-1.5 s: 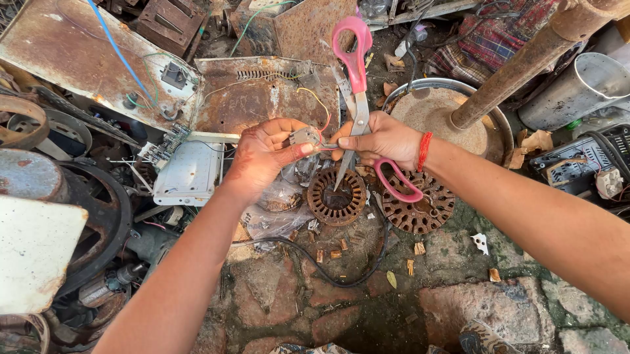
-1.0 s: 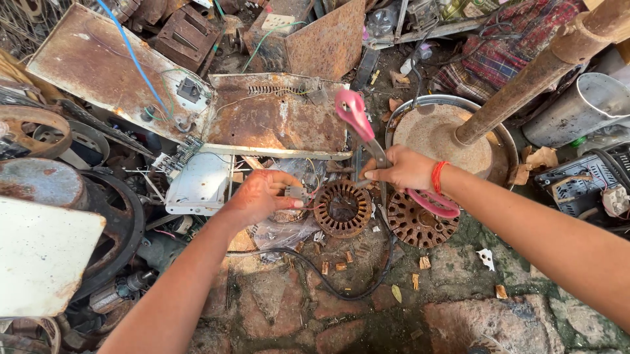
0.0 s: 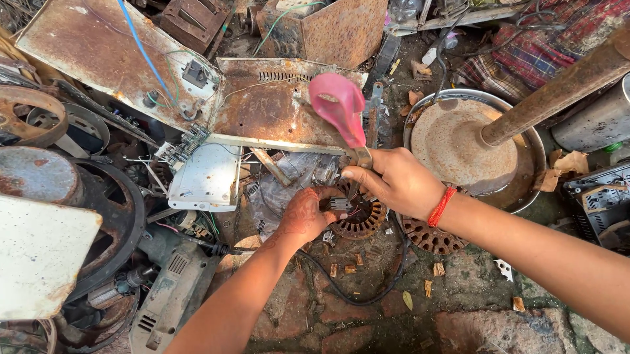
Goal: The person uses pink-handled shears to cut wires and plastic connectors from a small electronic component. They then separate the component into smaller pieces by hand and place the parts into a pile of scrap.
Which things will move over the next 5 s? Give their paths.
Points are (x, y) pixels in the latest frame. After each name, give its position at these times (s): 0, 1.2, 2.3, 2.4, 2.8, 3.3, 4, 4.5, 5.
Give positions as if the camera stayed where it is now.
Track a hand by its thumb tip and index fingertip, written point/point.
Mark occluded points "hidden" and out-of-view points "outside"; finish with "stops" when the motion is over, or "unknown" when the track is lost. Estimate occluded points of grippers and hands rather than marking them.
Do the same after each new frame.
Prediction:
pink-handled shears: (364, 157) (350, 172) (351, 180) (363, 175) (387, 163) (380, 162) (390, 165) (397, 158) (406, 147)
small transformer with wires: (339, 205) (343, 205) (346, 207) (345, 208) (345, 207) (341, 202) (346, 186) (342, 181) (324, 192)
left hand: (344, 218)/(340, 198) (346, 220)/(341, 202) (352, 222)/(349, 196) (353, 221)/(348, 200) (350, 220)/(344, 202) (348, 213)/(341, 195) (354, 198)/(347, 179) (350, 195)/(344, 175) (331, 205)/(323, 187)
right hand: (349, 176)/(352, 172) (346, 194)/(356, 191) (346, 199)/(352, 187) (352, 195)/(360, 189) (372, 177)/(374, 184) (360, 177)/(364, 173) (363, 190)/(363, 190) (375, 181)/(364, 180) (395, 166)/(389, 164)

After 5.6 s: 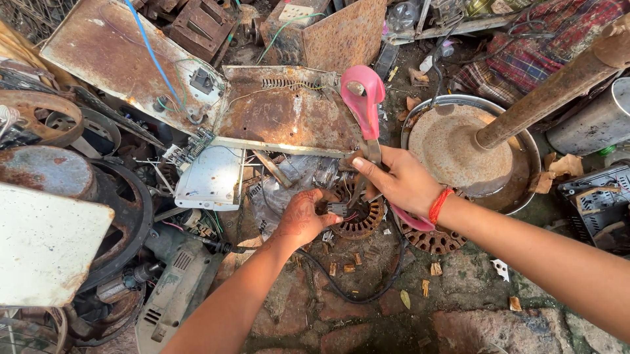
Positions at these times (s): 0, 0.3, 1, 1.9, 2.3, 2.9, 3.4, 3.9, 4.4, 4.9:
pink-handled shears: (374, 152) (363, 158) (353, 167) (359, 164) (375, 145) (390, 173) (407, 163) (388, 180) (401, 171) (400, 170)
small transformer with wires: (337, 208) (338, 211) (342, 214) (341, 214) (337, 213) (347, 197) (331, 203) (341, 193) (356, 192) (356, 194)
left hand: (340, 221)/(331, 204) (341, 225)/(336, 207) (344, 226)/(343, 208) (348, 226)/(343, 206) (344, 225)/(339, 207) (349, 212)/(350, 190) (331, 207)/(334, 194) (347, 208)/(336, 188) (355, 200)/(344, 178) (356, 209)/(348, 181)
right hand: (358, 165)/(352, 165) (346, 174)/(345, 167) (340, 184)/(346, 176) (347, 181)/(353, 176) (361, 168)/(373, 171) (370, 196)/(369, 199) (389, 185)/(388, 192) (359, 203)/(358, 196) (367, 190)/(362, 182) (370, 195)/(362, 185)

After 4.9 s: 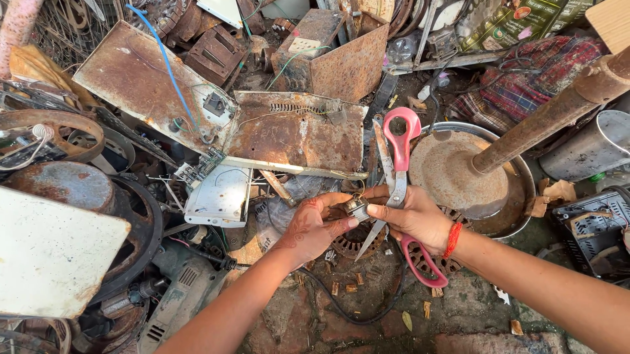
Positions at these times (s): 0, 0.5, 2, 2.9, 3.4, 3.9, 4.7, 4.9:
small transformer with wires: (357, 209) (358, 204) (360, 207) (361, 207) (360, 206) (361, 204) (365, 197) (366, 199)
left hand: (358, 224)/(350, 197) (359, 215)/(353, 195) (359, 224)/(351, 200) (353, 222)/(355, 197) (355, 220)/(354, 195) (357, 218)/(356, 191) (380, 214)/(367, 177) (380, 215)/(370, 176)
right hand: (371, 210)/(364, 201) (371, 203)/(365, 193) (367, 221)/(365, 208) (369, 218)/(367, 211) (369, 218)/(365, 208) (369, 217)/(366, 204) (387, 210)/(375, 195) (386, 211)/(379, 199)

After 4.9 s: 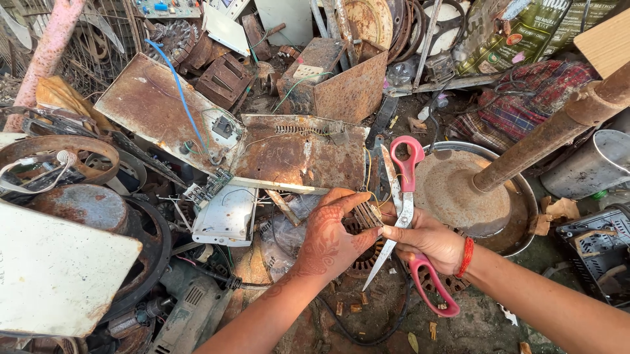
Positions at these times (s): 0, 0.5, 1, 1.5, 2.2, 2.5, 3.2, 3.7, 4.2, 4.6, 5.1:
pink-handled shears: (407, 208) (420, 196) (405, 192) (407, 188) (375, 202) (365, 192) (356, 193) (381, 185) (382, 192) (368, 199) (373, 185)
small transformer with wires: (366, 216) (353, 230) (352, 242) (353, 243) (361, 247) (361, 245) (353, 243) (347, 246) (347, 244) (350, 241) (359, 220)
left hand: (380, 232)/(369, 194) (362, 245)/(357, 212) (361, 258)/(345, 225) (360, 259)/(342, 229) (371, 262)/(367, 222) (367, 260)/(364, 225) (360, 253)/(353, 217) (357, 257)/(349, 218) (362, 256)/(345, 213) (362, 254)/(344, 209) (367, 229)/(356, 198)
right hand: (387, 228)/(380, 217) (402, 195)/(392, 212) (386, 192)/(383, 208) (388, 186)/(385, 200) (359, 212)/(365, 208) (353, 203)/(359, 201) (345, 201)/(351, 203) (359, 190)/(364, 193) (362, 198)/(366, 198) (352, 207)/(354, 191) (355, 190)/(358, 173)

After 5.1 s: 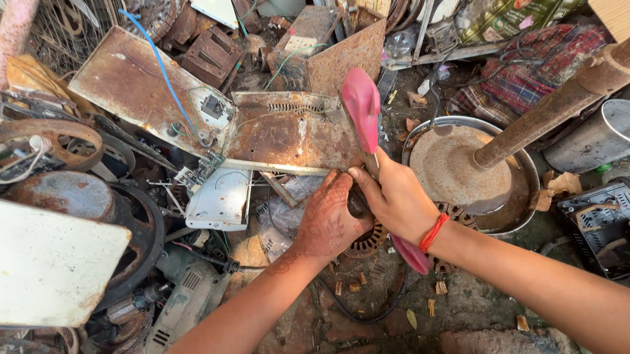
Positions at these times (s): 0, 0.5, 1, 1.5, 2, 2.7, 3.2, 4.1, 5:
pink-handled shears: (372, 165) (398, 158) (392, 186) (414, 165) (399, 175) (399, 173) (416, 172) (399, 179) (425, 176)
small transformer with wires: (357, 202) (336, 215) (357, 205) (332, 193) (359, 201) (355, 193) (337, 185) (365, 204) (388, 203)
left hand: (366, 212)/(354, 180) (348, 231)/(331, 192) (348, 206)/(344, 184) (331, 201)/(323, 180) (353, 208)/(350, 187) (352, 201)/(349, 181) (334, 192)/(329, 171) (363, 211)/(360, 195) (342, 211)/(334, 203)
right hand: (353, 171)/(357, 153) (365, 177)/(378, 176) (366, 218)/(363, 204) (379, 192)/(388, 169) (371, 213)/(368, 182) (365, 211)/(366, 172) (384, 207)/(390, 175) (375, 211)/(369, 202) (400, 207)/(395, 197)

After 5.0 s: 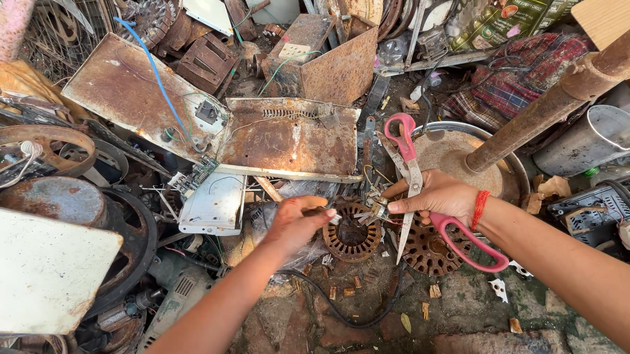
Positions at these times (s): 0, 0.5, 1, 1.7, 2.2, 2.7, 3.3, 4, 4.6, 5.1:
pink-handled shears: (414, 178) (415, 177) (399, 187) (412, 179) (392, 187) (408, 168) (377, 191) (374, 195) (379, 194) (382, 193)
small transformer with wires: (379, 206) (378, 202) (372, 205) (374, 200) (362, 202) (321, 202) (333, 207) (337, 218) (341, 212) (346, 207)
left hand: (333, 214)/(326, 206) (385, 218)/(366, 191) (369, 210)/(363, 195) (342, 211)/(328, 177) (356, 199)/(348, 193) (323, 201)/(324, 196) (345, 226)/(334, 179) (346, 236)/(341, 193) (349, 227)/(341, 201) (342, 213)/(346, 198)
right hand: (391, 209)/(386, 199) (387, 214)/(386, 200) (370, 227)/(364, 195) (387, 215)/(385, 190) (378, 218)/(370, 188) (387, 194)/(384, 178) (351, 224)/(350, 213) (350, 224)/(348, 221) (355, 219)/(355, 215) (355, 213)/(355, 212)

